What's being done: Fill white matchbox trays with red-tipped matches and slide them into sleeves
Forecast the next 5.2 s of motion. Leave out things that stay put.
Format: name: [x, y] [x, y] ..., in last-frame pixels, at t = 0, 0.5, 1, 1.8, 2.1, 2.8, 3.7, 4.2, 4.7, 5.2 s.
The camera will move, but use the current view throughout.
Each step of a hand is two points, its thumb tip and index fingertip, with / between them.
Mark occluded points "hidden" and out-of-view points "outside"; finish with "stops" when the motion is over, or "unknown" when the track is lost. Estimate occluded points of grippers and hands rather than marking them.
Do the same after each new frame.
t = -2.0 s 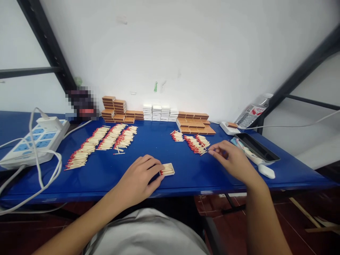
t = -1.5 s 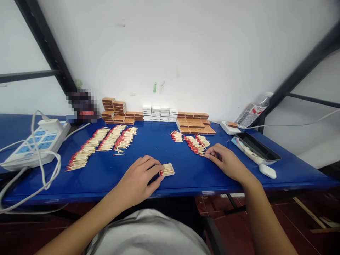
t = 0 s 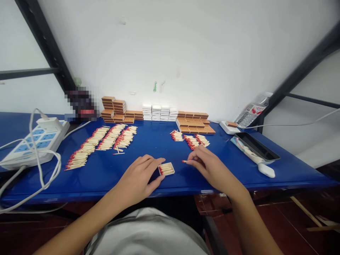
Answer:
pair of red-tipped matches: hidden hidden hidden [205, 154] [204, 153] [203, 155] [203, 153] [202, 152] [193, 157] [168, 165]
left hand: [162, 176]/[166, 162] [163, 176]/[166, 170] [163, 176]/[165, 169] [163, 176]/[166, 168] [163, 176]/[166, 167] [163, 176]/[166, 167] [162, 175]/[166, 162] stops
right hand: [189, 160]/[190, 163] [183, 158]/[183, 160] [205, 153]/[206, 155] [210, 153]/[209, 155] [207, 153]/[207, 155] [206, 153]/[207, 157] [204, 153]/[204, 154] [204, 152]/[203, 154] [198, 156]/[198, 160] [174, 165]/[173, 167]

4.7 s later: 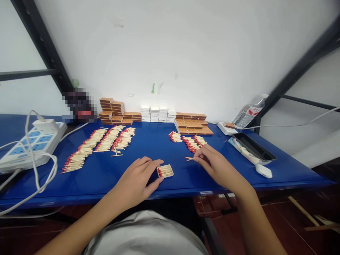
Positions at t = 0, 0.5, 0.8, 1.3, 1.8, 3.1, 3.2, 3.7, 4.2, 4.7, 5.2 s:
pair of red-tipped matches: [191, 159] [166, 167] [165, 169] hidden hidden hidden hidden hidden hidden hidden hidden
red-tipped match: hidden hidden hidden hidden [199, 159] [200, 156] [199, 157] [165, 167] hidden hidden hidden
left hand: [161, 177]/[164, 164] [161, 178]/[163, 164] [161, 177]/[164, 165] [161, 178]/[163, 173] [161, 177]/[163, 165] [160, 177]/[164, 162] [160, 177]/[165, 162] [161, 178]/[165, 163] [161, 178]/[163, 174] stops
right hand: [196, 157]/[196, 162] [172, 166]/[172, 168] [168, 168]/[169, 169] [181, 161]/[181, 163] [201, 156]/[202, 161] [202, 155]/[203, 159] [201, 155]/[203, 159] [171, 166]/[171, 170] [196, 154]/[195, 156] [204, 154]/[206, 158] [202, 155]/[202, 159]

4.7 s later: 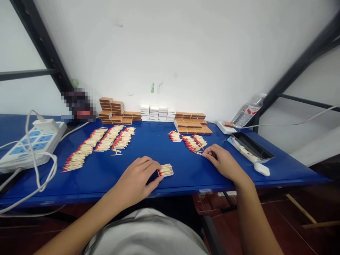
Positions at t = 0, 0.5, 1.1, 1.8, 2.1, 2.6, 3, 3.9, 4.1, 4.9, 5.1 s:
red-tipped match: [199, 154] [198, 157] [196, 158] [166, 169] hidden hidden hidden hidden hidden hidden hidden
red-tipped match: hidden hidden hidden hidden [200, 152] [199, 151] [192, 156] [165, 168] stops
right hand: [204, 153]/[205, 157] [201, 154]/[202, 157] [200, 156]/[202, 161] [172, 168]/[172, 170] [202, 152]/[202, 152] [200, 151]/[198, 152] [193, 154]/[194, 158] [171, 170]/[171, 173] [170, 167]/[172, 171] [170, 164]/[169, 166] [167, 167]/[168, 167]

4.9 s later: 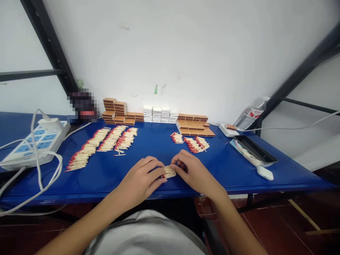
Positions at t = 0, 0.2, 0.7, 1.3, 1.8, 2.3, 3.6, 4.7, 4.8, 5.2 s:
white tray filled with matches: [168, 172] [168, 172] [168, 172] [167, 172] [156, 165] [153, 165] [147, 156] [149, 158] stops
brown matchbox sleeve: [132, 114] [132, 114] [132, 114] [132, 114] [132, 114] [129, 114] [165, 151] stops
left hand: [165, 179]/[167, 178] [164, 179]/[166, 180] [164, 178]/[167, 179] [164, 178]/[168, 169] [152, 170]/[157, 159] [150, 170]/[150, 163] [145, 162]/[142, 158] [146, 165]/[146, 158] stops
right hand: [173, 165]/[172, 168] [170, 169]/[171, 169] [171, 168]/[170, 167] [171, 163]/[172, 164] [143, 120]/[144, 118] [129, 123]/[130, 122] [165, 160]/[161, 150] [162, 161]/[154, 150] stops

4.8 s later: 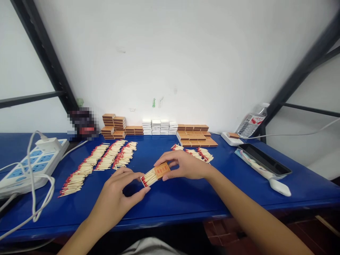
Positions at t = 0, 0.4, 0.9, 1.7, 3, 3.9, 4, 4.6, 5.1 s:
white tray filled with matches: [149, 177] [149, 179] [150, 179] [153, 180] [196, 127] [211, 137] [210, 138] hidden hidden
brown matchbox sleeve: [162, 169] [163, 170] [162, 171] [161, 174] [200, 126] [214, 136] [214, 137] [210, 135] [210, 135]
left hand: [146, 186]/[146, 177] [145, 187]/[147, 176] [148, 188]/[151, 175] [150, 189]/[150, 172] [155, 187]/[153, 175] [157, 191]/[157, 183] [157, 191]/[157, 184] [158, 192]/[158, 187] [159, 193]/[159, 188]
right hand: [163, 181]/[154, 168] [163, 182]/[153, 170] [153, 162]/[147, 167] [153, 158]/[148, 165] [192, 128]/[194, 124] [209, 136]/[215, 137] [209, 139]/[215, 138] [210, 138]/[214, 137] [235, 137]/[235, 137]

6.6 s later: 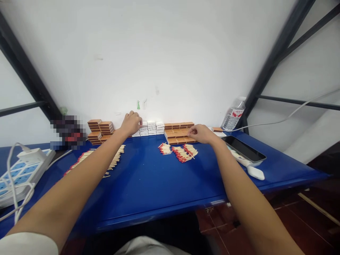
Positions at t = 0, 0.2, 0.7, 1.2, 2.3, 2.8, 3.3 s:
empty white matchbox tray: [137, 123] [144, 130] [148, 155] [156, 168] [160, 170] stops
left hand: [142, 125]/[141, 126] [147, 129]/[146, 130] [146, 159]/[147, 160] [155, 171]/[158, 162] [157, 175]/[162, 162] stops
right hand: [189, 136]/[189, 136] [193, 151]/[187, 141] [195, 159]/[187, 146] [195, 157]/[189, 146] [193, 156]/[194, 156] [201, 156]/[200, 156] [195, 160]/[197, 158]

